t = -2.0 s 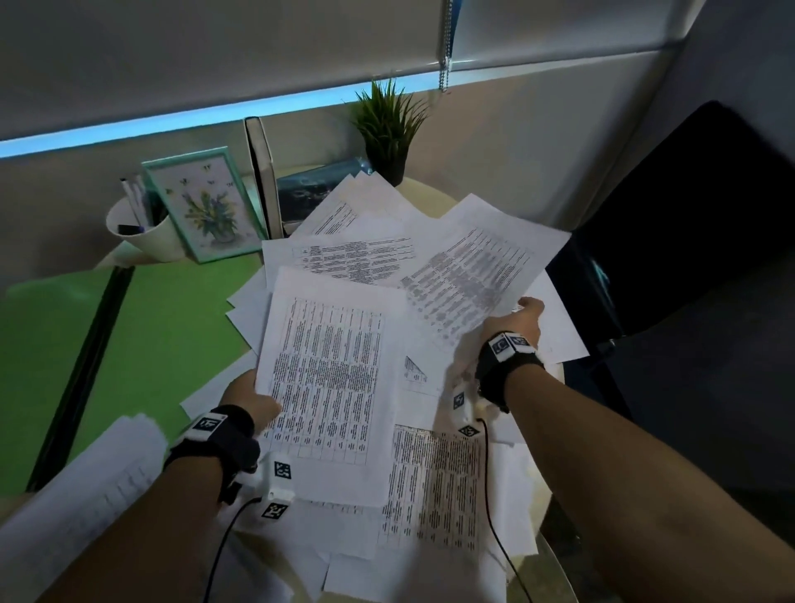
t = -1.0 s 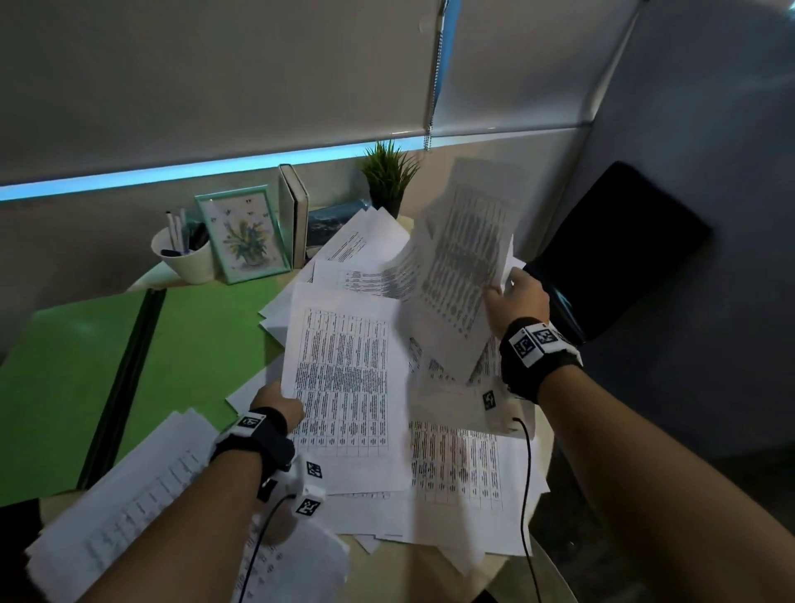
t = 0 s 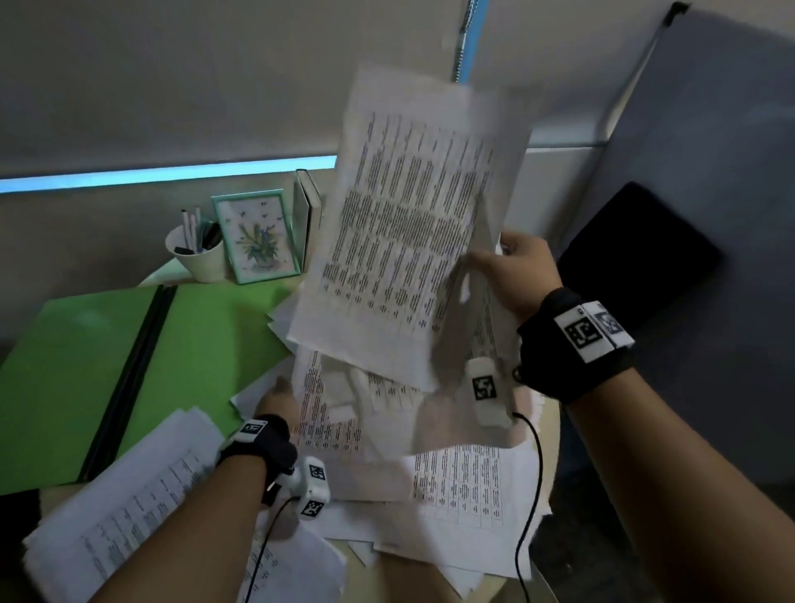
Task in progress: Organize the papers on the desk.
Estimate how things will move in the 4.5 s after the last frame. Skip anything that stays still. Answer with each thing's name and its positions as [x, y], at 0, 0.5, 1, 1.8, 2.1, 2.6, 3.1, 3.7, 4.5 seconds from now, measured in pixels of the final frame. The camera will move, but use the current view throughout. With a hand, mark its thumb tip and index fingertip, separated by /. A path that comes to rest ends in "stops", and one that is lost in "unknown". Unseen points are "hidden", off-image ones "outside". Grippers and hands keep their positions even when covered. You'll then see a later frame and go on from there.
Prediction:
bundle of printed table sheets: [342, 423] [318, 386] [334, 369] [353, 399] [348, 392] [269, 302] [263, 287] [235, 335] [174, 585]
sheaf of creased printed sheets: [407, 226] [412, 402] [407, 396] [447, 363] [447, 375] [436, 391] stops
left hand: [283, 386]/[284, 404] [307, 399]/[292, 405] [353, 384]/[322, 390] [327, 420]/[323, 414] [299, 398]/[296, 384] [201, 325]/[199, 308] [231, 334]/[226, 348] [183, 348]/[176, 337] outside
right hand: [467, 256]/[461, 244] [462, 410]/[459, 402] [452, 403]/[454, 399] [494, 366]/[495, 365] [503, 370]/[500, 366] [390, 318]/[418, 286] [319, 306]/[325, 291] [288, 312]/[297, 293] [202, 480]/[209, 465]

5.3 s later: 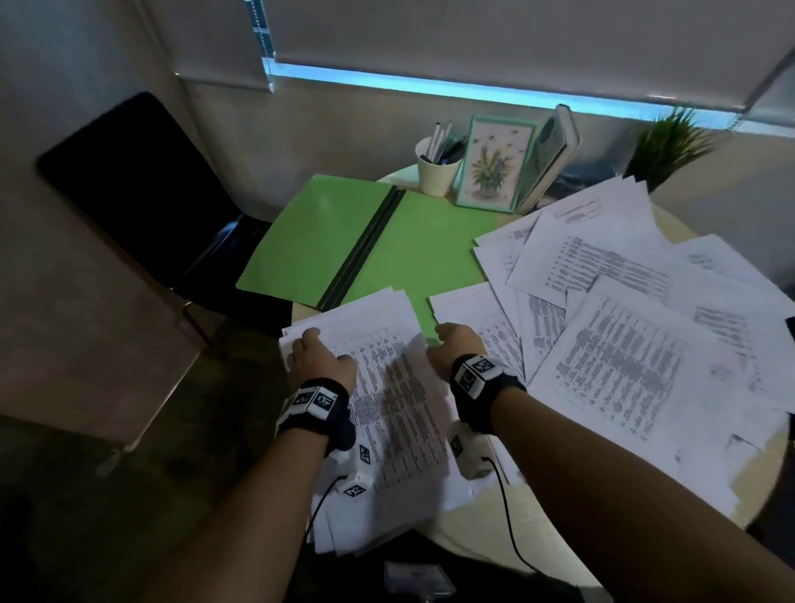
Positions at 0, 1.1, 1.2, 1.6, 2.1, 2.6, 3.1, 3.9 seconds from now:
sheaf of creased printed sheets: [621, 367] [646, 372] [652, 377] [659, 365] [745, 341] outside [751, 257] [758, 252]
left hand: [341, 356]/[315, 332] [583, 376]/[539, 344] [584, 379]/[551, 364] [584, 381]/[563, 374] [555, 406]/[582, 362] [556, 401]/[557, 397] [634, 283]/[613, 276] [620, 269]/[592, 251]
right hand: [429, 341]/[438, 329] [684, 414]/[719, 420] [680, 415]/[708, 417] [679, 393]/[689, 389] [760, 374]/[771, 364] outside [738, 305]/[739, 289] [727, 268]/[743, 248]

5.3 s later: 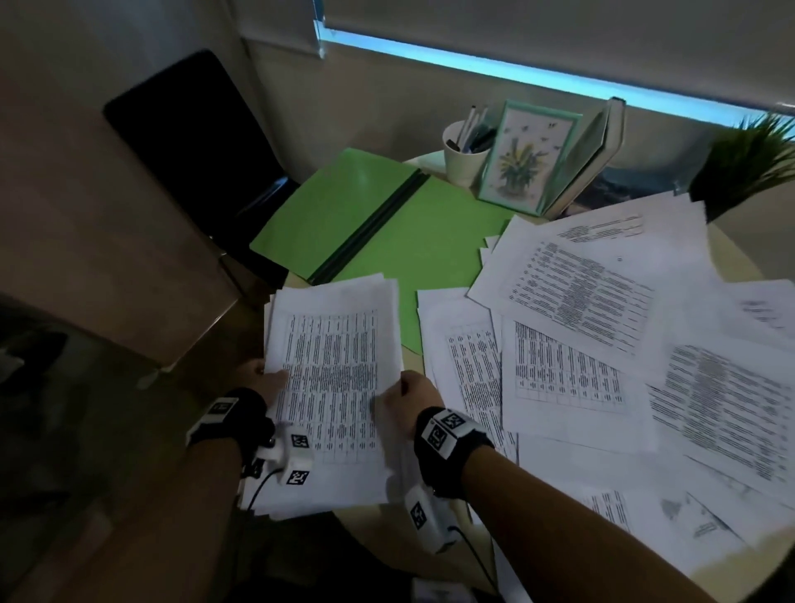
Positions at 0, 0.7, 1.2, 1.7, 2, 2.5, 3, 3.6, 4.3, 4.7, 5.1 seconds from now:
sheaf of creased printed sheets: [333, 385] [372, 399] stops
small batch of printed sheets: [466, 373] [466, 373] [466, 373] [485, 383] [489, 371] [485, 354] [523, 299] [509, 398] [531, 420] [547, 405] [615, 367]
single printed table sheet: [571, 373] [571, 373] [571, 373] [571, 373] [571, 373] [571, 373] [571, 373] [629, 385] [621, 401] [635, 363] [651, 323]
left hand: [287, 373]/[276, 371] [333, 351]/[318, 333] [458, 344]/[444, 326] [478, 368]/[424, 326] [492, 364]/[465, 372] [456, 295]/[444, 302] [483, 240]/[466, 238] [464, 369]/[431, 365] [523, 370]/[460, 361] [530, 343]/[481, 316] [571, 295]/[559, 271]
right hand: [395, 387]/[388, 389] [453, 381]/[446, 373] [550, 392]/[550, 381] [598, 455]/[648, 449] [596, 457]/[649, 449] [640, 419]/[665, 412] [641, 395]/[672, 389] [585, 400]/[636, 404] [556, 434]/[571, 443] [590, 418]/[601, 438] [607, 413]/[603, 438]

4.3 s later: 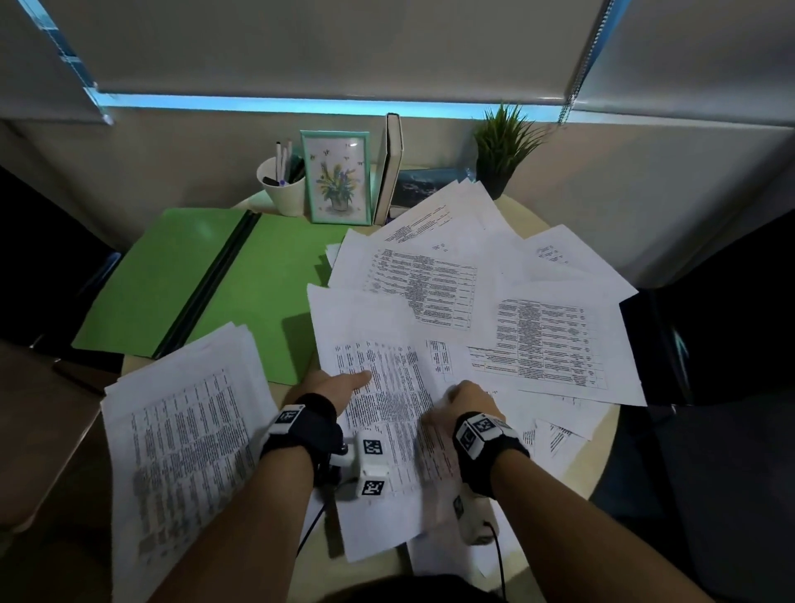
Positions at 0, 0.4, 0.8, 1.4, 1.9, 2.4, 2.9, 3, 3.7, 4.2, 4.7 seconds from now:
small batch of printed sheets: [388, 408] [384, 392] [370, 343] [379, 374] [368, 444] [358, 464] [358, 450] [358, 445] [355, 428] [322, 386] [369, 403]
single printed table sheet: [441, 361] [436, 324] [431, 286] [423, 227] [388, 315] [400, 296] [404, 283] [405, 286] [452, 258] [415, 292] [370, 387]
left hand: [376, 365]/[327, 378] [366, 339]/[324, 330] [355, 287]/[341, 271] [328, 328]/[329, 331] [339, 394]/[303, 397] [346, 420]/[339, 402] [335, 407]/[323, 398] [333, 398]/[306, 390] [322, 389]/[273, 386] [309, 345]/[276, 356] [318, 338]/[308, 356]
right hand: [431, 410]/[446, 412] [451, 384]/[469, 397] [465, 373]/[472, 397] [467, 354]/[468, 376] [461, 389]/[457, 392] [440, 357]/[447, 366] [438, 344]/[444, 350] [444, 338]/[448, 344] [514, 263]/[514, 267] [492, 259]/[486, 255] [433, 352]/[427, 351]

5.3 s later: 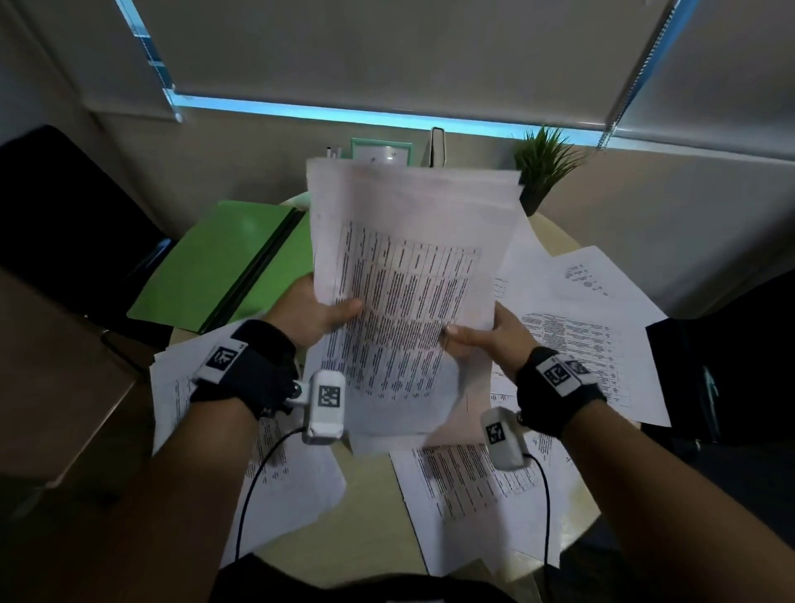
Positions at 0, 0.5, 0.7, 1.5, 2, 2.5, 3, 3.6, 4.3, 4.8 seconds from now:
small batch of printed sheets: [404, 305] [402, 274] [413, 288] [280, 317] [235, 423] [240, 425] [226, 420] stops
single printed table sheet: [404, 305] [402, 274] [413, 288] [280, 317] [235, 423] [240, 425] [226, 420] stops
few white printed sheets: [454, 290] [454, 290] [454, 290] [454, 290] [454, 290] [454, 290] [454, 290] [454, 290] [431, 287] [428, 286]
spread of loose printed papers: [578, 354] [578, 354] [578, 354] [578, 354] [578, 354] [578, 354] [578, 354] [578, 354] [533, 366] [530, 362]
left hand: [368, 299]/[357, 292] [355, 260]/[340, 244] [362, 274]/[345, 256] [224, 330]/[219, 330] [172, 434]/[171, 432] [180, 436]/[171, 433] [317, 364]/[300, 347] [441, 398]/[370, 375] [400, 383]/[348, 366] [412, 378]/[406, 386]
right hand: [442, 332]/[453, 303] [439, 289]/[447, 266] [441, 290]/[453, 270] [326, 318]/[334, 317] [290, 384]/[293, 376] [302, 391]/[311, 386] [391, 372]/[396, 383] [539, 432]/[585, 418] [506, 393]/[514, 379] [487, 393]/[499, 383]

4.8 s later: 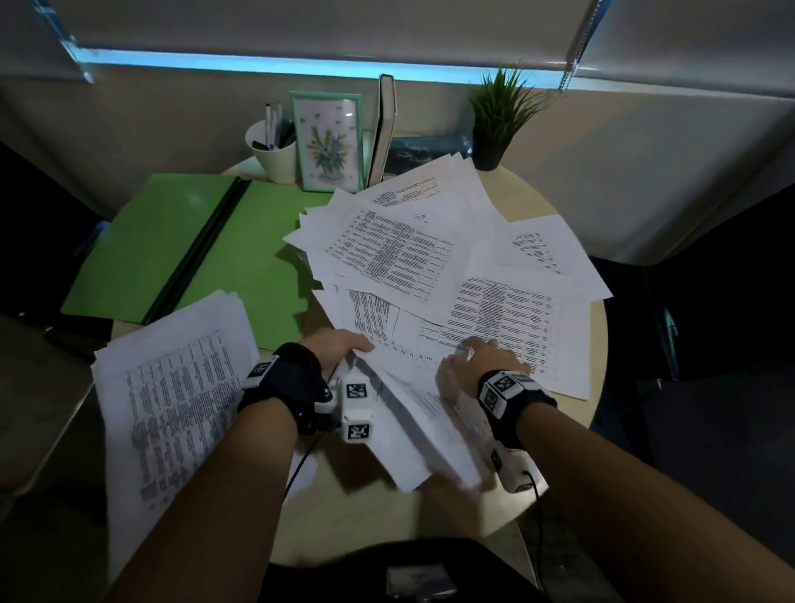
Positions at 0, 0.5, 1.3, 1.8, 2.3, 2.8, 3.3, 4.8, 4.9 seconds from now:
few white printed sheets: [388, 252] [370, 249] [363, 250] [350, 246] [341, 246] [346, 267] [363, 282] [359, 370] [361, 368]
spread of loose printed papers: [497, 323] [484, 320] [460, 313] [460, 313] [460, 313] [460, 313] [460, 313] [474, 334] [472, 332]
left hand: [375, 351]/[370, 360] [351, 339]/[339, 350] [337, 281]/[294, 273] [358, 287]/[328, 271] [354, 269]/[322, 294] [342, 286]/[308, 302] [342, 301]/[310, 312] [309, 373]/[299, 393] [311, 371]/[297, 390]
right hand: [454, 359]/[467, 346] [450, 345]/[458, 352] [413, 273]/[425, 259] [386, 257]/[395, 238] [347, 244]/[374, 191] [371, 283]/[382, 235] [381, 277]/[399, 260] [465, 303]/[479, 298] [465, 296]/[478, 298]

